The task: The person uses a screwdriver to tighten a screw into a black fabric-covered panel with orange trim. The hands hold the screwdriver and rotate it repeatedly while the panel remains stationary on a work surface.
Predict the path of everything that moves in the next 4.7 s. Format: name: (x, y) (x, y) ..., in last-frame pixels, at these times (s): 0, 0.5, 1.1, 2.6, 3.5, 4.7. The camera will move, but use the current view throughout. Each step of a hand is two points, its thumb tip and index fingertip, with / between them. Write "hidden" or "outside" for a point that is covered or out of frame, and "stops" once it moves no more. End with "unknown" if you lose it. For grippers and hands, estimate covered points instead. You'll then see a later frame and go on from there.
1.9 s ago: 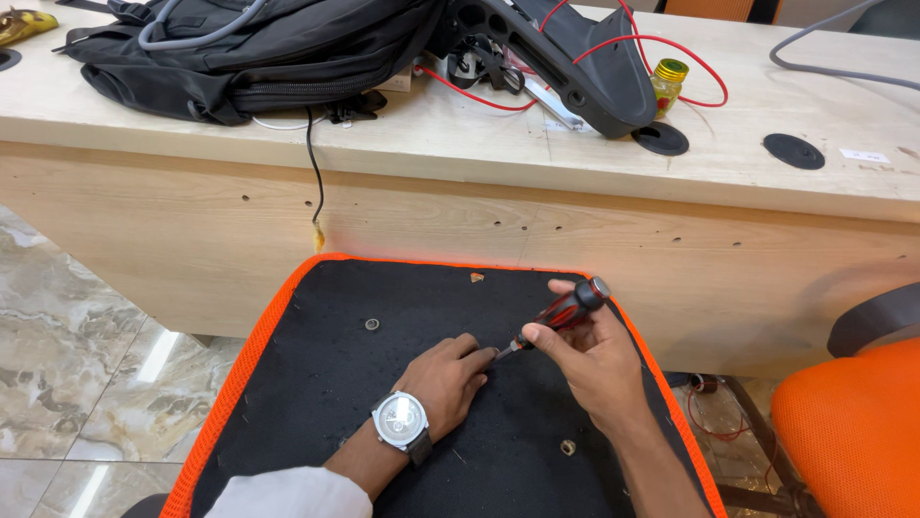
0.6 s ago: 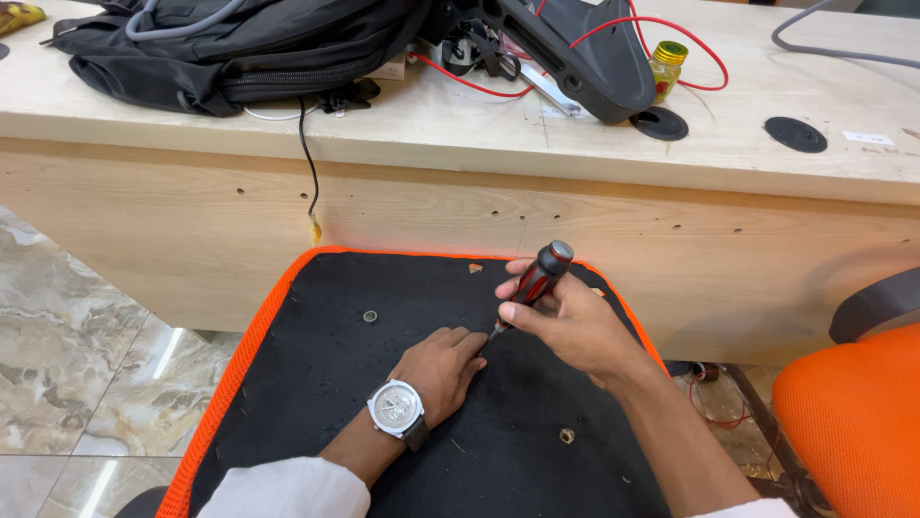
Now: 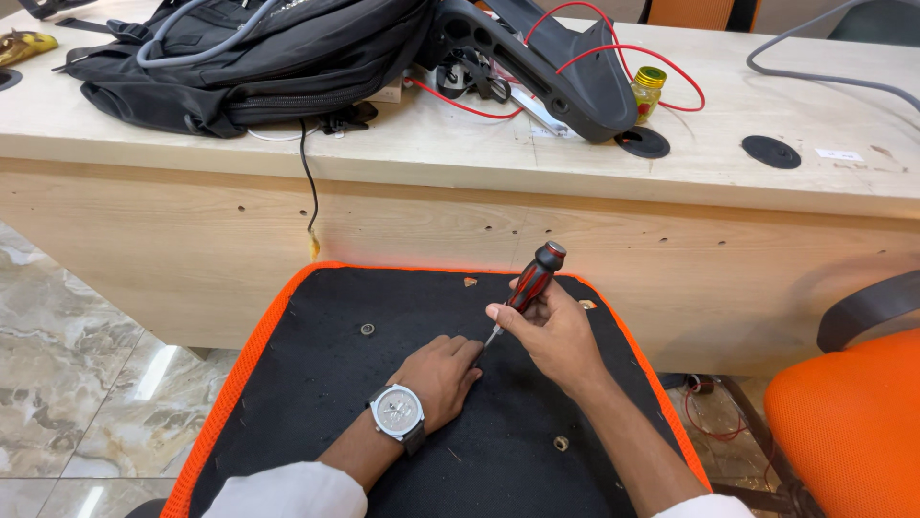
right hand: (493, 310)/(509, 292) (499, 315)/(510, 285) (508, 319)/(504, 278) (494, 320)/(516, 284) (501, 318)/(514, 271) (502, 316)/(516, 279)

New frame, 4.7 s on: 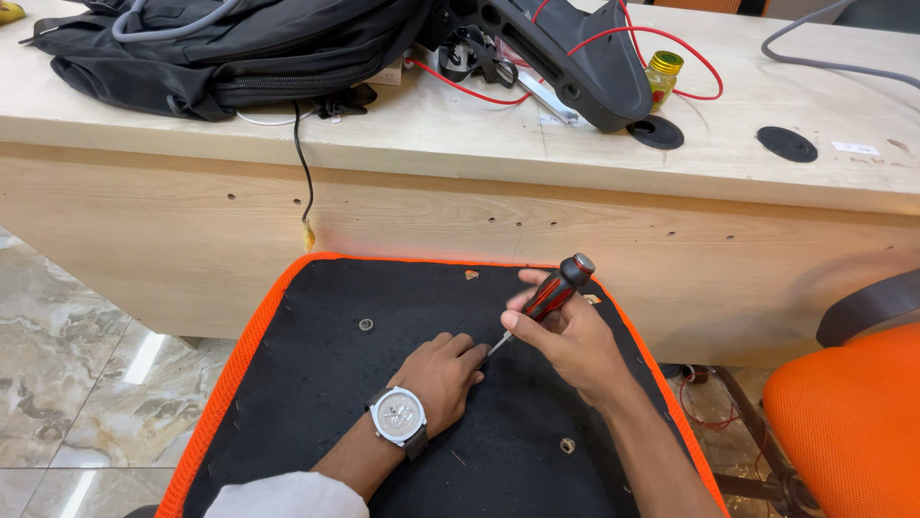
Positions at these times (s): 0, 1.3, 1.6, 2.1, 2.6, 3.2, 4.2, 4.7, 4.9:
right hand: (509, 320)/(523, 280) (524, 315)/(533, 271) (525, 323)/(534, 264) (527, 322)/(537, 272) (532, 324)/(535, 280) (530, 312)/(544, 264) (532, 322)/(535, 271) (533, 325)/(533, 275) (521, 320)/(536, 294)

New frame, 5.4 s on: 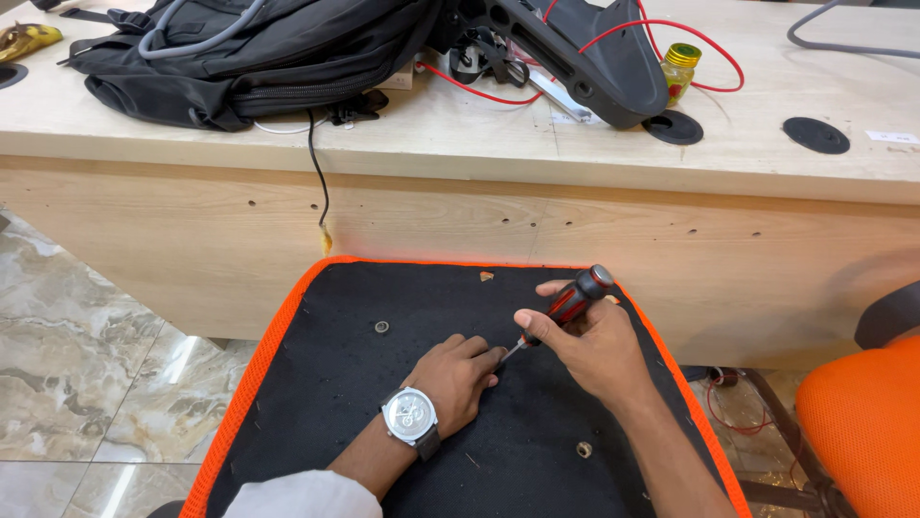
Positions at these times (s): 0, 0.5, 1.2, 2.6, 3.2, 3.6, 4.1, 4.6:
right hand: (533, 327)/(551, 299) (531, 332)/(554, 299) (537, 333)/(547, 270) (543, 313)/(558, 274) (545, 317)/(561, 293) (536, 327)/(545, 294) (535, 321)/(554, 296) (529, 327)/(539, 281)

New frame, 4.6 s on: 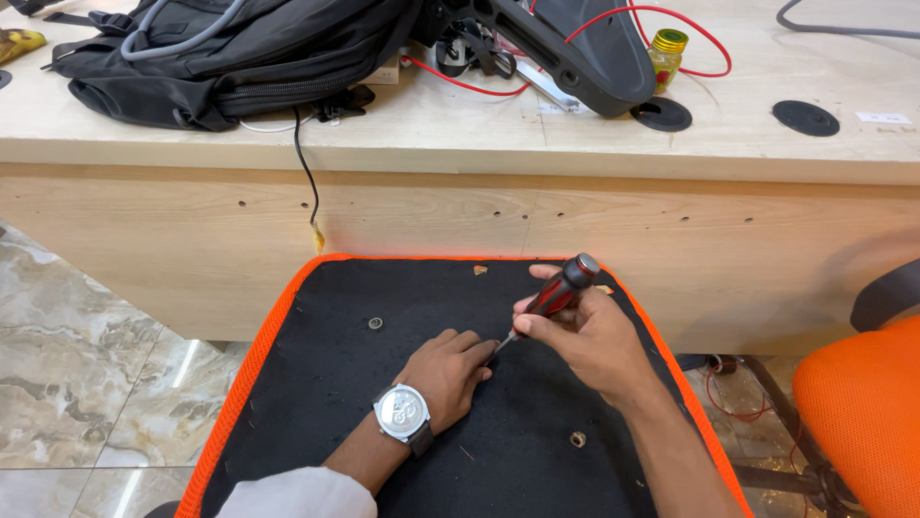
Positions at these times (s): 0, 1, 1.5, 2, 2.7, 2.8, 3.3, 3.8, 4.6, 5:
red and black screwdriver: (551, 298) (552, 299) (551, 299) (559, 306) (565, 310) (570, 323) (562, 319) (538, 294) (541, 301) (536, 295)
right hand: (522, 320)/(531, 273) (528, 320)/(535, 270) (536, 318)/(558, 257) (540, 338)/(535, 276) (554, 330)/(554, 286) (553, 336)/(563, 307) (526, 338)/(533, 317) (509, 323)/(514, 296) (500, 329)/(508, 303) (504, 335)/(510, 303)

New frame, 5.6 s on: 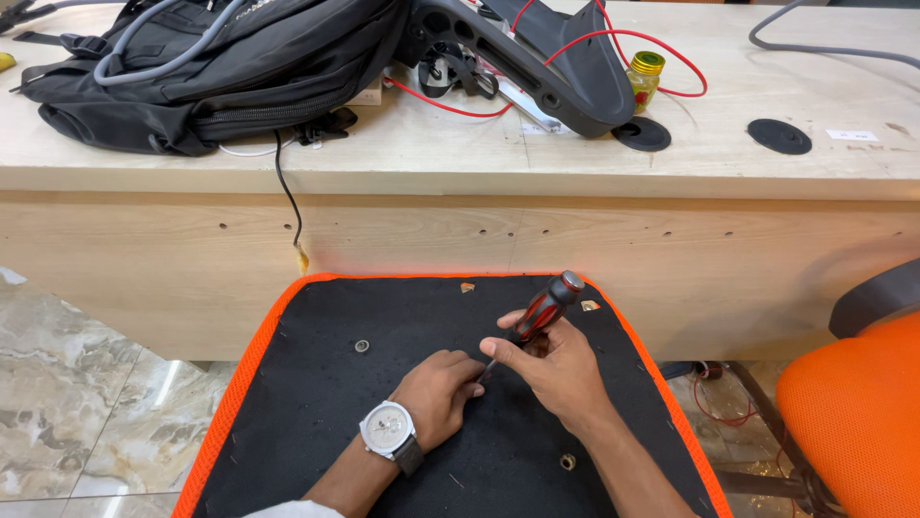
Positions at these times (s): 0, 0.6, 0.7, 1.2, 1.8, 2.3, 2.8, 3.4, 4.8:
left hand: (479, 387)/(480, 382) (480, 392)/(481, 380) (480, 391)/(487, 372) (479, 389)/(487, 367) (477, 389)/(487, 365) (476, 389)/(491, 364) (477, 386)/(486, 362) (478, 389)/(484, 372) (482, 388)/(486, 371)
right hand: (497, 353)/(512, 330) (496, 345)/(502, 307) (512, 348)/(514, 292) (507, 349)/(506, 298) (520, 347)/(515, 297) (534, 334)/(544, 277) (521, 339)/(525, 282) (524, 349)/(514, 300) (518, 330)/(528, 296)

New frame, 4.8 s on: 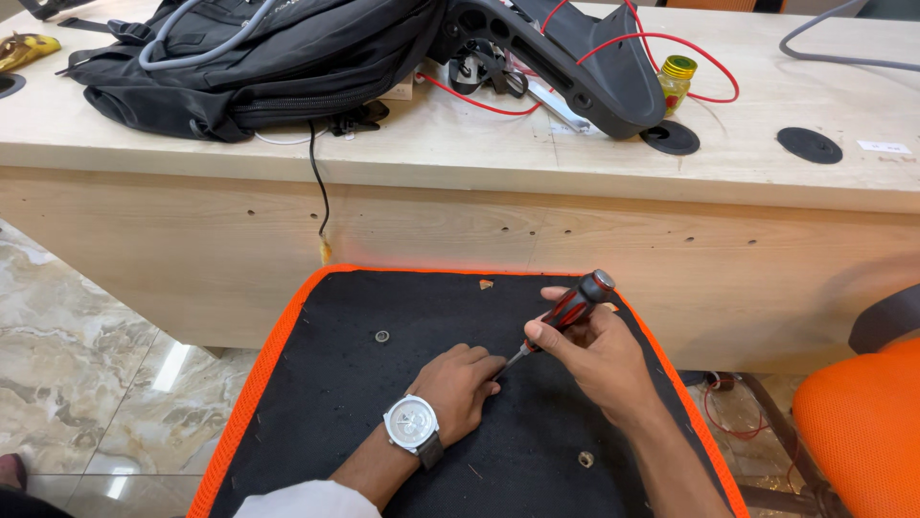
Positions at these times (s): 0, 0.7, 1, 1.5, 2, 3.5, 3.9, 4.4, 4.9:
red and black screwdriver: (561, 315) (553, 313) (549, 316) (547, 323) (559, 330) (615, 356) (622, 359) (603, 345) (603, 339)
left hand: (498, 386)/(502, 370) (495, 386)/(498, 374) (503, 389)/(500, 380) (503, 398)/(498, 375) (501, 386)/(501, 375) (538, 399)/(545, 388) (538, 400)/(550, 394) (536, 396)/(551, 386) (538, 394)/(541, 389)
right hand: (538, 329)/(548, 296) (533, 336)/(538, 288) (531, 341)/(537, 305) (532, 348)/(536, 304) (534, 363)/(543, 286) (575, 375)/(596, 329) (585, 385)/(606, 326) (577, 381)/(582, 321) (555, 357)/(567, 323)

